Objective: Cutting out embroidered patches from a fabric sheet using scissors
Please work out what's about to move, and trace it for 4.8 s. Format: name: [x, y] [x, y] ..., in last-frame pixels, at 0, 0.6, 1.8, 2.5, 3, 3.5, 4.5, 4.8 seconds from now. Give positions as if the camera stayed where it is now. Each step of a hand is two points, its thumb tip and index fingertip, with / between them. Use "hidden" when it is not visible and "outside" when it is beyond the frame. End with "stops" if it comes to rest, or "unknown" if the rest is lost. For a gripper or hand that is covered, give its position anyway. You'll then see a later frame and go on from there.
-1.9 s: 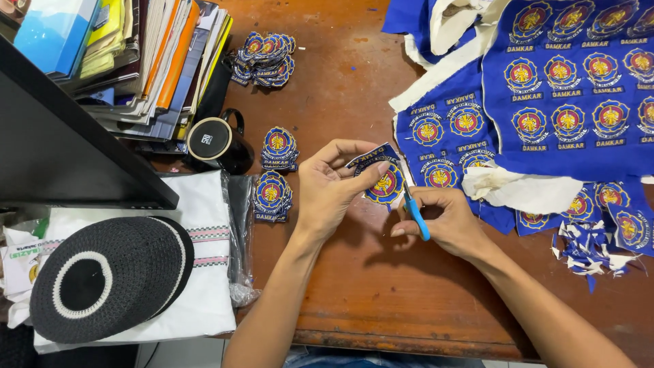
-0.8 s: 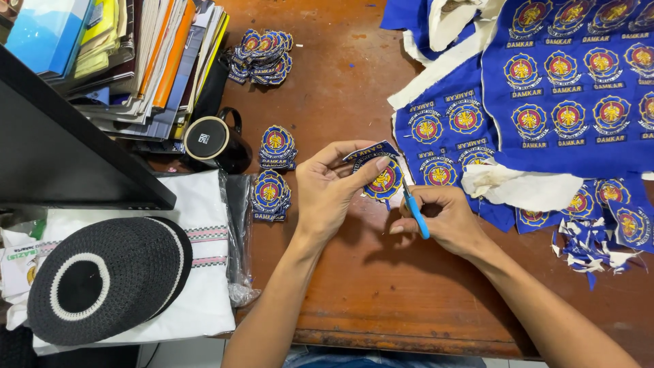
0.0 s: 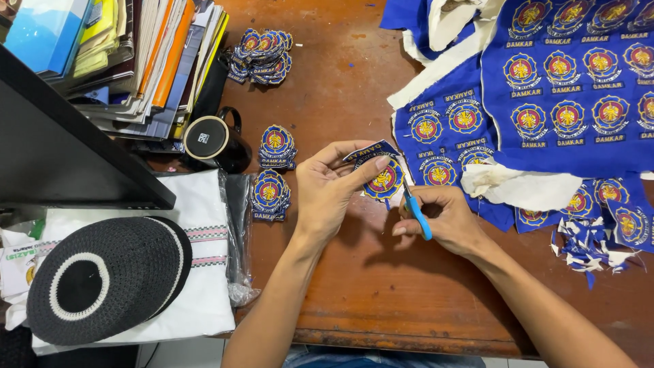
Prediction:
blue-handled scissors: [412, 201] [412, 200] [412, 200] [412, 201] [412, 201] [410, 200] [422, 186] [422, 185]
embroidered DAMKAR patch: [378, 172] [379, 172] [377, 172] [375, 172] [373, 172] [372, 173] [364, 162] [363, 150]
left hand: [388, 161]/[374, 143] [388, 161]/[374, 142] [386, 162]/[372, 143] [385, 163]/[373, 144] [386, 165]/[372, 145] [384, 167]/[371, 146] [361, 148]/[355, 135] [354, 140]/[352, 129]
right hand: [391, 229]/[414, 228] [390, 226]/[415, 228] [392, 228]/[415, 229] [393, 232]/[420, 230] [391, 230]/[418, 230] [394, 229]/[421, 229] [400, 203]/[429, 201] [400, 203]/[432, 197]

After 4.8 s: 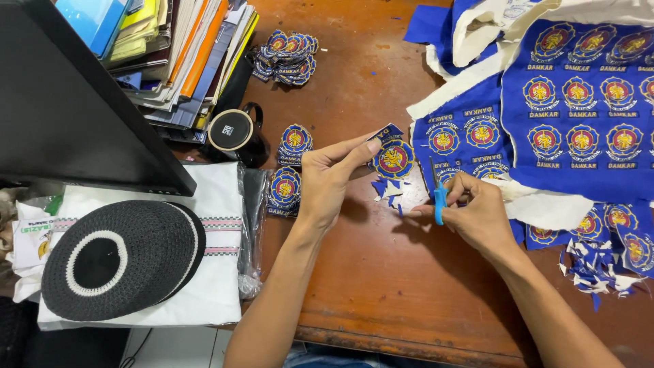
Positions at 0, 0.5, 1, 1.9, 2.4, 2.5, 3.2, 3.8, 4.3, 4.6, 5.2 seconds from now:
blue-handled scissors: [438, 193] [438, 190] [444, 180] [423, 205] [420, 207] [421, 207] [422, 209] stops
embroidered DAMKAR patch: [389, 153] [387, 147] [390, 152] [385, 171] [391, 180] [391, 181] [390, 182] [391, 181] [395, 180] stops
left hand: [382, 143]/[380, 131] [366, 139]/[373, 130] [367, 143]/[375, 134] [403, 166]/[393, 147] [409, 178]/[401, 155] [408, 180]/[400, 156] [407, 180]/[400, 156] [408, 179]/[402, 157] [413, 176]/[404, 157] stops
right hand: [415, 210]/[447, 205] [408, 219]/[430, 215] [420, 199]/[439, 198] [406, 237]/[419, 229] [404, 240]/[420, 234] [405, 240]/[421, 234] [410, 241]/[424, 237] [409, 240]/[422, 236] [415, 238]/[418, 233] stops

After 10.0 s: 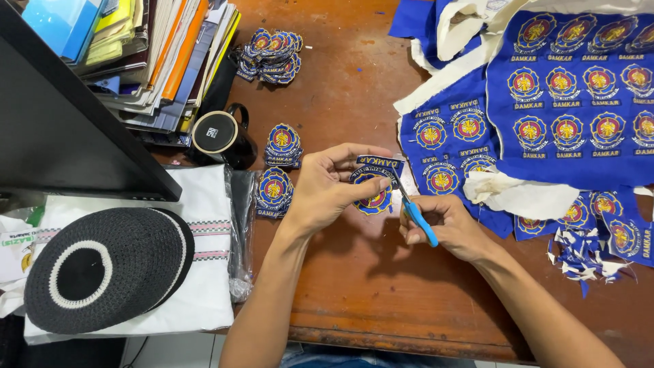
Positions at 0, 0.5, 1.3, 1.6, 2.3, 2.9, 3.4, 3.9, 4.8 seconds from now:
left hand: [391, 184]/[385, 151] [390, 187]/[385, 151] [387, 192]/[385, 155] [385, 192]/[384, 155] [393, 172]/[385, 173] [395, 177]/[390, 175] [390, 176]/[384, 173] [385, 180]/[382, 177] [388, 182]/[384, 179]

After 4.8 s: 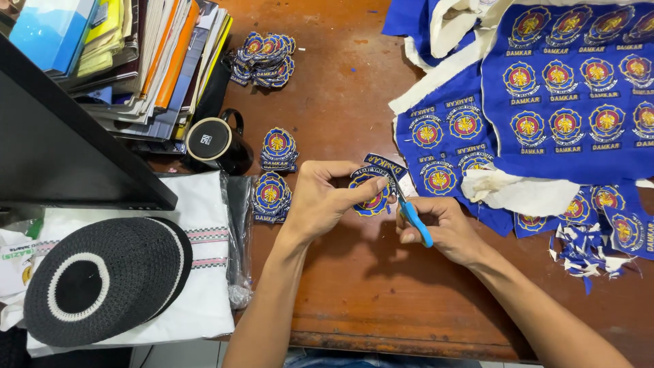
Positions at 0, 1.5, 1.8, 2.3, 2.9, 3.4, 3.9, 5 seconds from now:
blue-handled scissors: [408, 209] [409, 208] [408, 207] [408, 209] [411, 217] [425, 214] [407, 205] [406, 210]
embroidered DAMKAR patch: [374, 185] [377, 185] [375, 185] [372, 187] [359, 179] [348, 178] [356, 161] [367, 174]
left hand: [382, 183]/[377, 180] [385, 178]/[380, 169] [381, 179]/[377, 171] [382, 180]/[378, 172] [366, 173]/[362, 164] [357, 171]/[342, 173] [374, 177]/[367, 161] [386, 189]/[375, 171]
right hand: [392, 237]/[413, 235] [393, 237]/[414, 235] [393, 235]/[414, 235] [394, 238]/[412, 235] [407, 252]/[415, 243] [424, 249]/[443, 233] [399, 238]/[407, 227] [400, 242]/[408, 236]

